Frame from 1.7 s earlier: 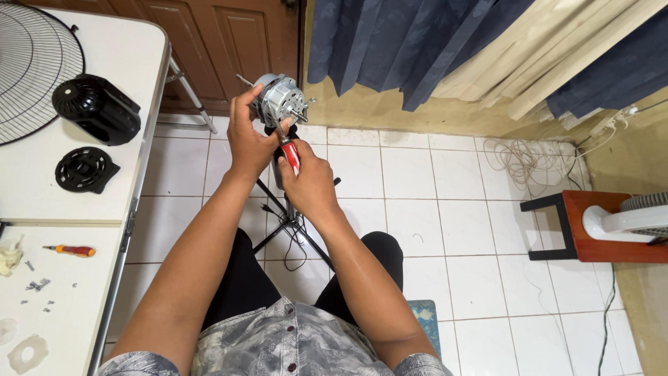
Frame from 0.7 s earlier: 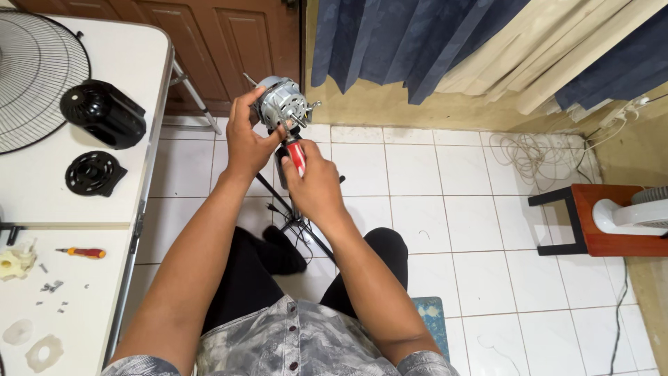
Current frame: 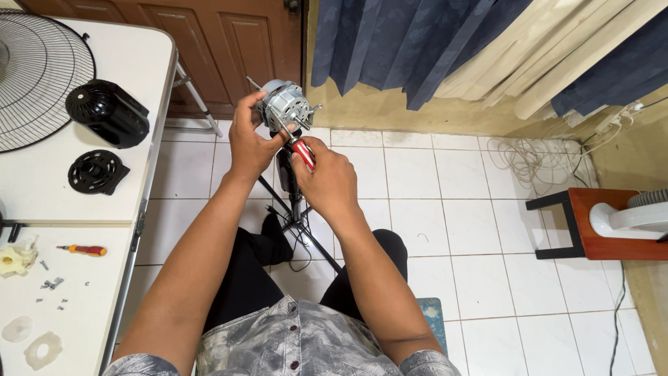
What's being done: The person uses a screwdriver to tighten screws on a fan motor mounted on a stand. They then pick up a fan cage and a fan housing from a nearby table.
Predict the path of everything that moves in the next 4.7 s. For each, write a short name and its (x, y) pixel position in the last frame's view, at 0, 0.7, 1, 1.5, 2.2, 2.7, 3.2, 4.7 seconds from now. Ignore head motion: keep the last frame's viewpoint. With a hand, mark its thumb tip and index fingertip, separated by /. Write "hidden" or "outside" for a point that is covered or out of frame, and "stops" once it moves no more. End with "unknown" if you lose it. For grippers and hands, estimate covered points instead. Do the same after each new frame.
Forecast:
red and silver screwdriver: (303, 151) (313, 150) (314, 156) (303, 151) (300, 145) (294, 146) (285, 146) (310, 119)
silver fan motor on a stand: (284, 107) (280, 108) (280, 108) (281, 110) (278, 110) (277, 110) (280, 109) (264, 115)
left hand: (292, 127)/(265, 94) (293, 136)/(258, 100) (289, 133)/(258, 100) (286, 135)/(257, 103) (282, 133)/(254, 103) (280, 135)/(253, 103) (281, 133)/(256, 99) (262, 149)/(239, 96)
right hand: (296, 154)/(301, 141) (305, 152)/(311, 139) (311, 161)/(316, 143) (300, 159)/(304, 136) (305, 153)/(291, 130) (293, 158)/(305, 142) (284, 159)/(294, 145) (283, 121)/(287, 107)

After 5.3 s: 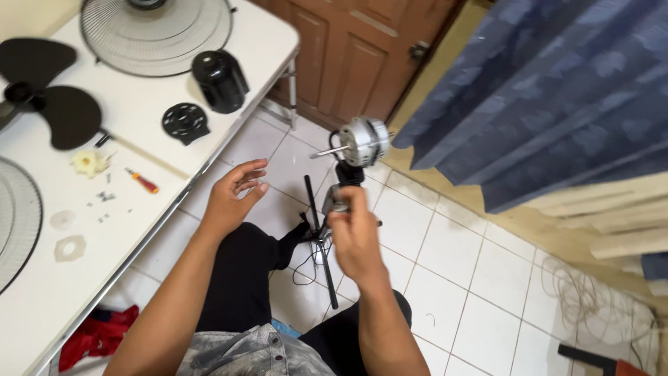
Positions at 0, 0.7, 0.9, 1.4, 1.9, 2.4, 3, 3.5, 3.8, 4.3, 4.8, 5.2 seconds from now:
red and silver screwdriver: (340, 206) (164, 173) (181, 162) (177, 159) (194, 157) stops
black wire fan cage with open hub: (8, 225) (8, 225) (8, 225) (8, 225) (8, 225) (8, 225) outside outside outside outside outside outside
left hand: (266, 188)/(264, 164) (111, 234)/(101, 221) (98, 234)/(88, 221) (79, 232)/(67, 221) (16, 293)/outside outside outside outside outside outside outside outside
right hand: (337, 213)/(337, 197) (162, 177)/(160, 169) (176, 168)/(174, 157) (159, 168)/(158, 153) (107, 212)/(102, 203) (62, 239)/(68, 213) (52, 227)/(87, 212) (31, 212)/(93, 198) (42, 212)/(89, 197) (52, 183)/(44, 198) (98, 176)/(95, 192) (164, 176)/(161, 194)

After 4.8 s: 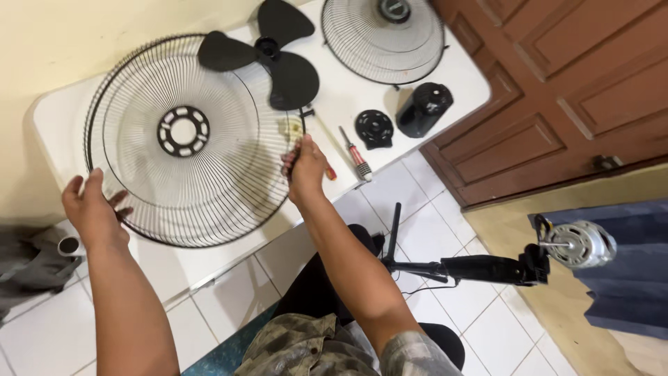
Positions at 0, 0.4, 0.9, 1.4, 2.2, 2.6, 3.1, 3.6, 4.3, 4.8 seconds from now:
black wire fan cage with open hub: (183, 132) (241, 153) (216, 166) (207, 172) (203, 174) (229, 178) stops
black plastic motor housing: (424, 110) (424, 110) (424, 110) (424, 110) (424, 110) (424, 110) (424, 110) (447, 120) (471, 174) (465, 231)
left hand: (96, 169)/(80, 173) (144, 171)/(145, 174) (129, 193)/(124, 198) (118, 199)/(112, 201) (140, 200)/(111, 192) (246, 166)/(239, 151) (394, 141)/(395, 123) (435, 137)/(433, 98) (473, 193)/(480, 147) (469, 227)/(468, 198)
right hand: (307, 136)/(297, 147) (351, 165)/(341, 177) (316, 170)/(305, 180) (307, 178)/(297, 191) (296, 194)/(299, 200) (343, 177)/(347, 180) (446, 138)/(474, 129) (433, 131)/(480, 118) (453, 193)/(516, 166) (580, 327)/(589, 321)

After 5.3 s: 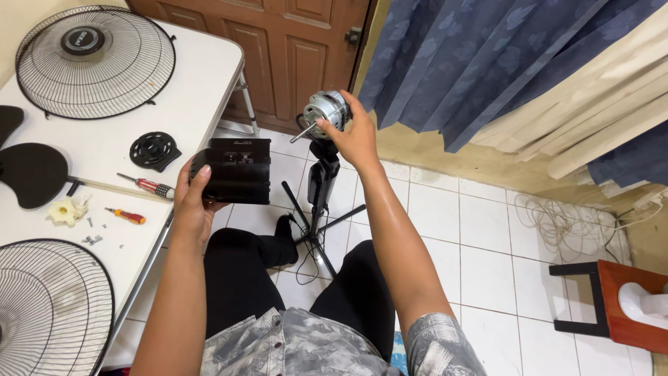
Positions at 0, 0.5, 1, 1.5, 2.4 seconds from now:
black plastic motor housing: (232, 171) (227, 164) (231, 165) (233, 171) (234, 193)
silver fan motor on a stand: (326, 113) (321, 103) (315, 104) (318, 99) (318, 99)
left hand: (204, 168)/(203, 154) (189, 157)/(197, 152) (186, 157)/(207, 152) (180, 157)/(212, 155) (169, 168)/(214, 168)
right hand: (318, 122)/(343, 91) (331, 109)/(347, 79) (330, 115)/(344, 95) (332, 159)/(348, 138) (259, 184)/(259, 161)

